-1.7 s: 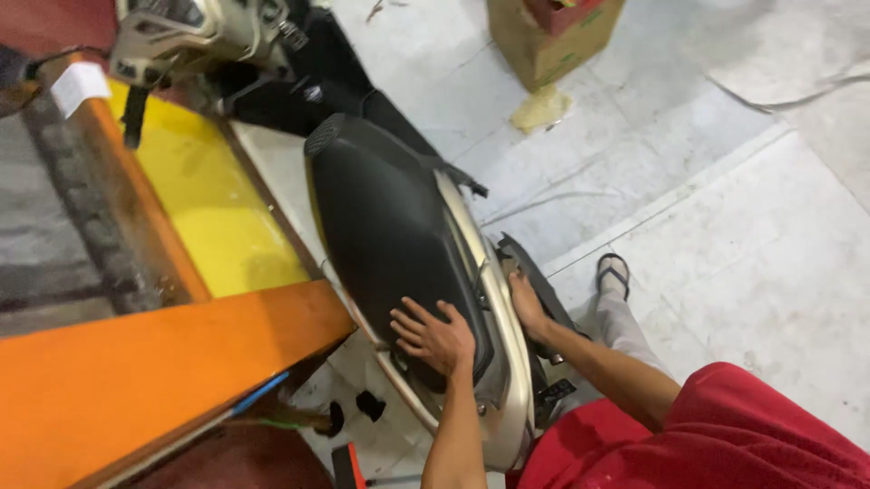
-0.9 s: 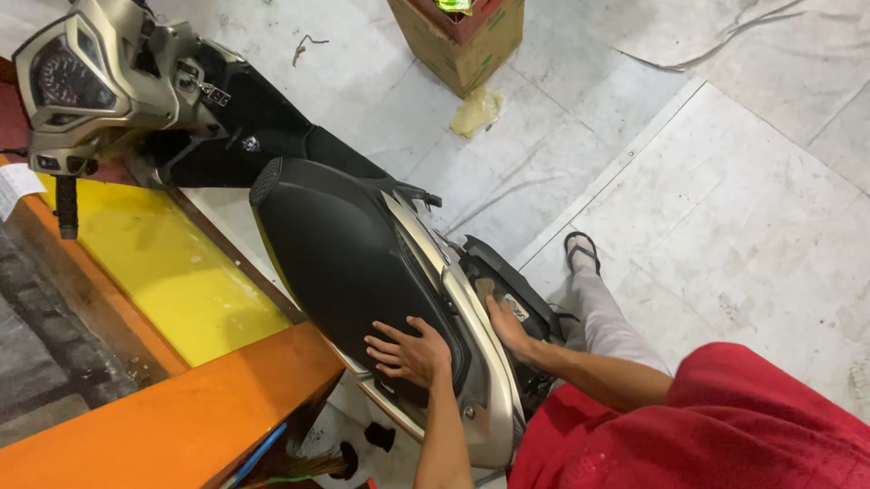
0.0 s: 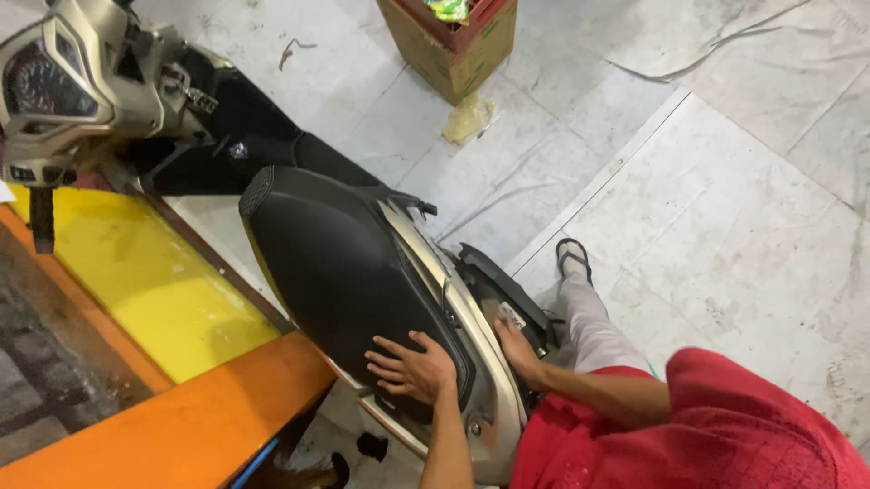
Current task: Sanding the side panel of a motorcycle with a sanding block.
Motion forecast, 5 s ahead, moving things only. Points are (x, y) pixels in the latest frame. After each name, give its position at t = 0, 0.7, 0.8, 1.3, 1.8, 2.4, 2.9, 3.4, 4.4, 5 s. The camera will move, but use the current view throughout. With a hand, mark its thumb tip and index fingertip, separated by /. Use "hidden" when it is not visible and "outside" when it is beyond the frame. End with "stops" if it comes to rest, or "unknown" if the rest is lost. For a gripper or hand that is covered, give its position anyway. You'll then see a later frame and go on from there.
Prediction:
small olive-brown sanding pad: (491, 311) (500, 328) (500, 330) (443, 247) (468, 271) (447, 241) (452, 236) (457, 244) (392, 185) (417, 197)
left hand: (411, 333)/(373, 340) (412, 333)/(374, 338) (412, 332)/(374, 337) (412, 331)/(374, 335) (409, 325)/(371, 330) (406, 327)/(371, 331) (371, 273)/(346, 276) (371, 212)/(332, 207) (378, 203)/(338, 202) (379, 200)/(340, 199)
right hand: (497, 320)/(495, 316) (500, 331)/(493, 329) (502, 337)/(498, 330) (450, 257)/(452, 248) (472, 285)/(475, 278) (469, 248)/(470, 250) (447, 218)/(447, 225) (458, 253)/(460, 252) (400, 193)/(396, 185) (421, 203)/(421, 199)

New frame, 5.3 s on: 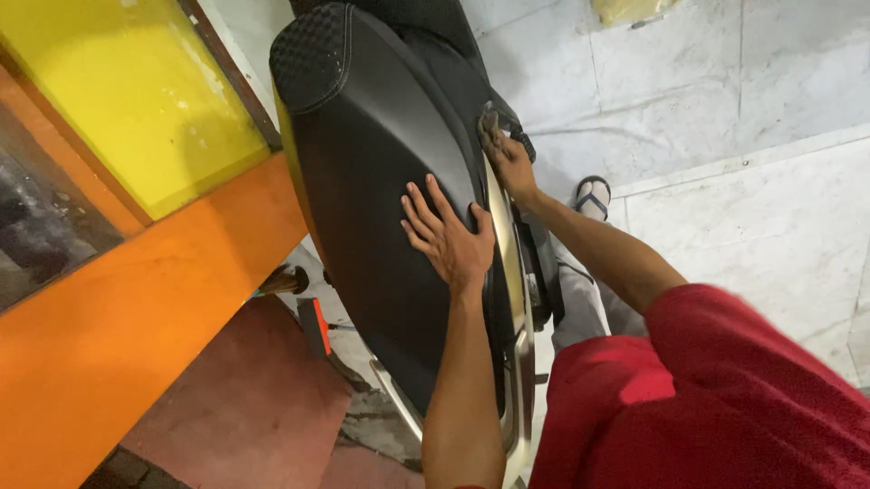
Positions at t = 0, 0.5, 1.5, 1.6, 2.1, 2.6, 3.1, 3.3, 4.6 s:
small olive-brown sanding pad: (489, 126) (491, 161) (500, 198) (503, 183) (482, 135) (502, 177) (489, 123) (491, 124) (501, 150)
right hand: (490, 145)/(484, 133) (499, 176)/(494, 170) (505, 216)/(503, 193) (500, 201)/(495, 176) (486, 159)/(485, 144) (511, 206)/(497, 181) (493, 146)/(485, 133) (498, 150)/(489, 141) (502, 167)/(497, 155)

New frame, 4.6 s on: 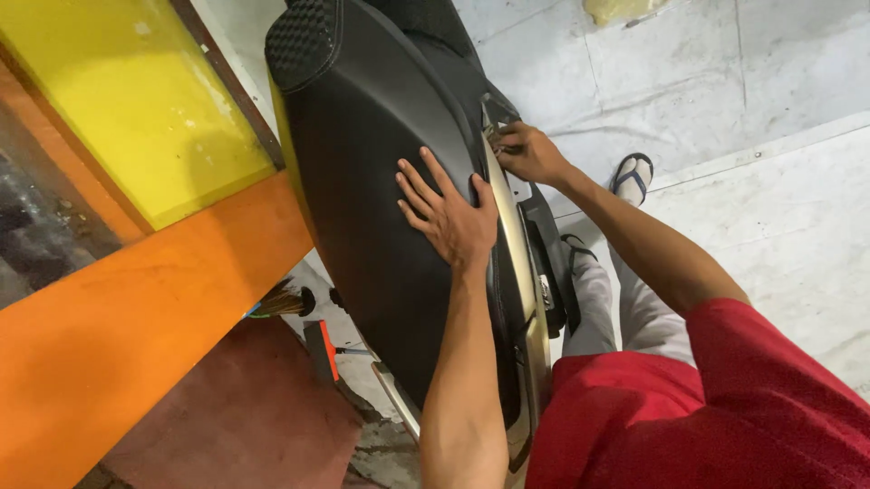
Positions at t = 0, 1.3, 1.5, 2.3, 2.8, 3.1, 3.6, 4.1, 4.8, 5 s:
small olive-brown sanding pad: (495, 139) (551, 189) (567, 212) (530, 271) (533, 289) (532, 288) (535, 263) (512, 197) (505, 172) (520, 210)
left hand: (476, 178)/(419, 150) (465, 197)/(415, 167) (464, 198)/(414, 169) (460, 196)/(411, 169) (467, 190)/(417, 161) (466, 188)/(415, 161) (464, 181)/(414, 155) (455, 180)/(407, 163) (460, 182)/(411, 164) (461, 179)/(414, 162)
right hand: (497, 156)/(491, 145) (543, 205)/(545, 185) (560, 226)/(557, 214) (528, 291)/(531, 270) (528, 302)/(525, 287) (526, 303)/(529, 286) (533, 286)/(533, 266) (511, 211)/(508, 196) (520, 188)/(506, 179) (528, 232)/(518, 215)

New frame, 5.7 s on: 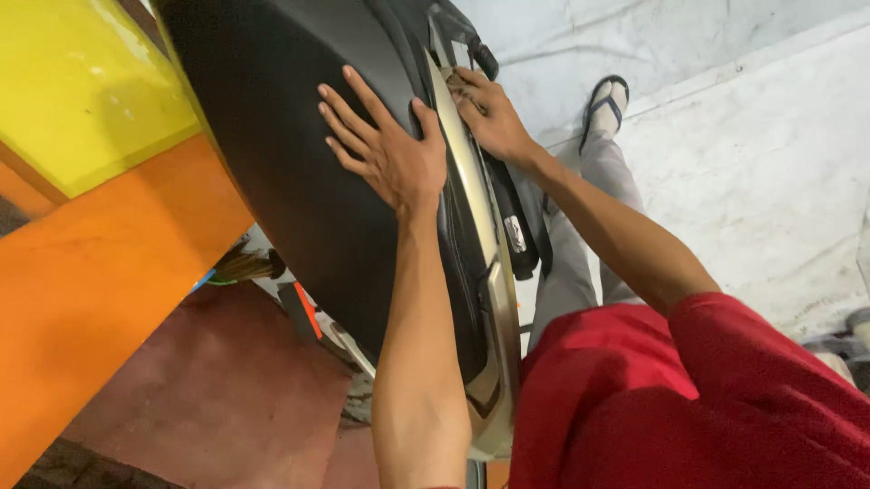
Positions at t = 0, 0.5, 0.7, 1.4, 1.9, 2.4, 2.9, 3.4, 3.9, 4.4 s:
small olive-brown sanding pad: (455, 84) (442, 42) (441, 30) (459, 69) (446, 50) (447, 41) (441, 33) (426, 17) outside outside
left hand: (413, 103)/(344, 73) (419, 101)/(345, 71) (421, 97)/(347, 67) (425, 94)/(353, 65) (422, 94)/(350, 70) (421, 94)/(354, 65) (423, 93)/(357, 65) outside outside outside
right hand: (459, 99)/(448, 87) (450, 56)/(442, 49) (450, 49)/(447, 47) (463, 85)/(453, 77) (462, 57)/(453, 46) (451, 52)/(451, 65) (443, 55)/(440, 47) (438, 40)/(432, 26) outside outside

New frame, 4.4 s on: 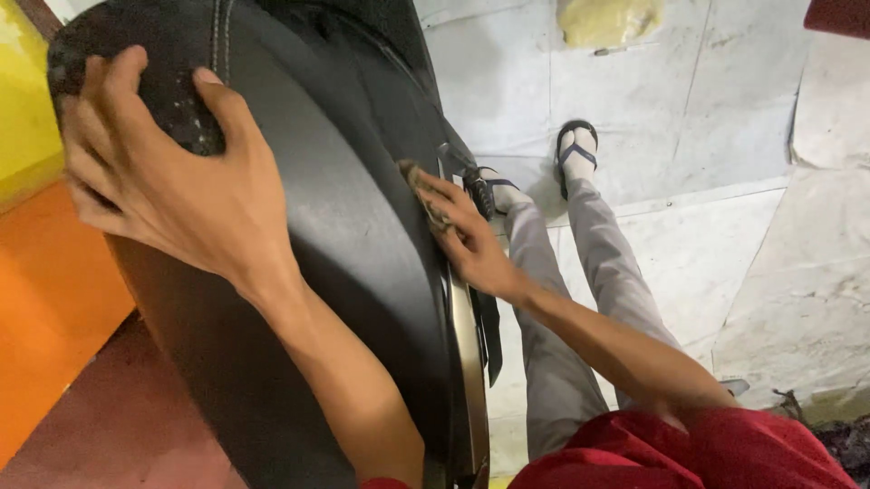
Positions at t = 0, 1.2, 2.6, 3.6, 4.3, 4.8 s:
small olive-brown sanding pad: (421, 190) (329, 24) (444, 142) (440, 102) (467, 112) (405, 51)
left hand: (201, 102)/(134, 59) (208, 119)/(145, 79) (227, 157)/(156, 112) (220, 149)/(153, 96) (219, 148)/(150, 99) (205, 151)/(162, 134)
right hand: (433, 214)/(411, 180) (355, 52)/(337, 26) (452, 172)/(450, 133) (458, 129)/(452, 90) (474, 143)/(474, 112) (427, 74)/(418, 40)

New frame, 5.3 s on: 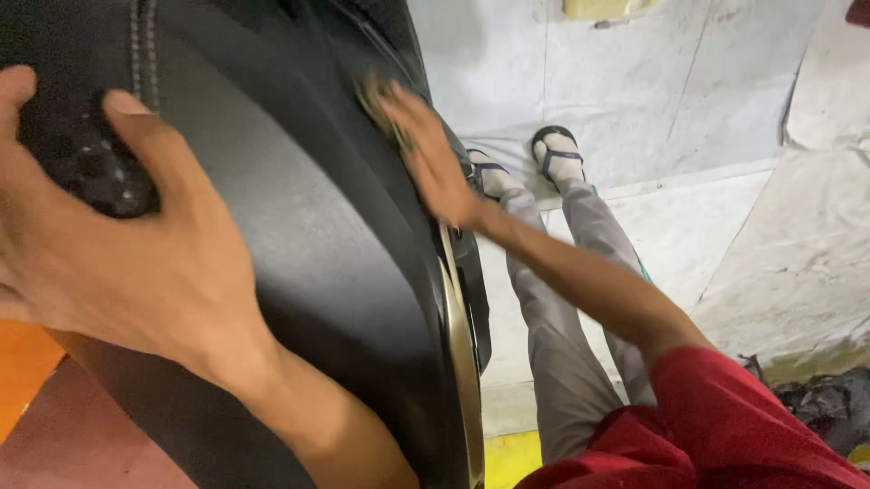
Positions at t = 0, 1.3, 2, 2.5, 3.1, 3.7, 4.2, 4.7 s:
small olive-brown sanding pad: (378, 106) (280, 2) outside (383, 196) (312, 17) (434, 337) (437, 428) (438, 437)
left hand: (133, 166)/(50, 107) (166, 158)/(79, 108) (158, 158)/(62, 102) (115, 152)/(23, 102) (118, 172)/(36, 123) (184, 220)/(136, 194) (198, 191)/(154, 171) (268, 215)/(205, 159)
right hand: (410, 144)/(384, 104) (328, 44)/(309, 16) (320, 34)/outside (419, 244)/(385, 209) (333, 50)/(317, 17) (440, 379)/(437, 337) (432, 474)/(434, 413) (430, 478)/(437, 416)

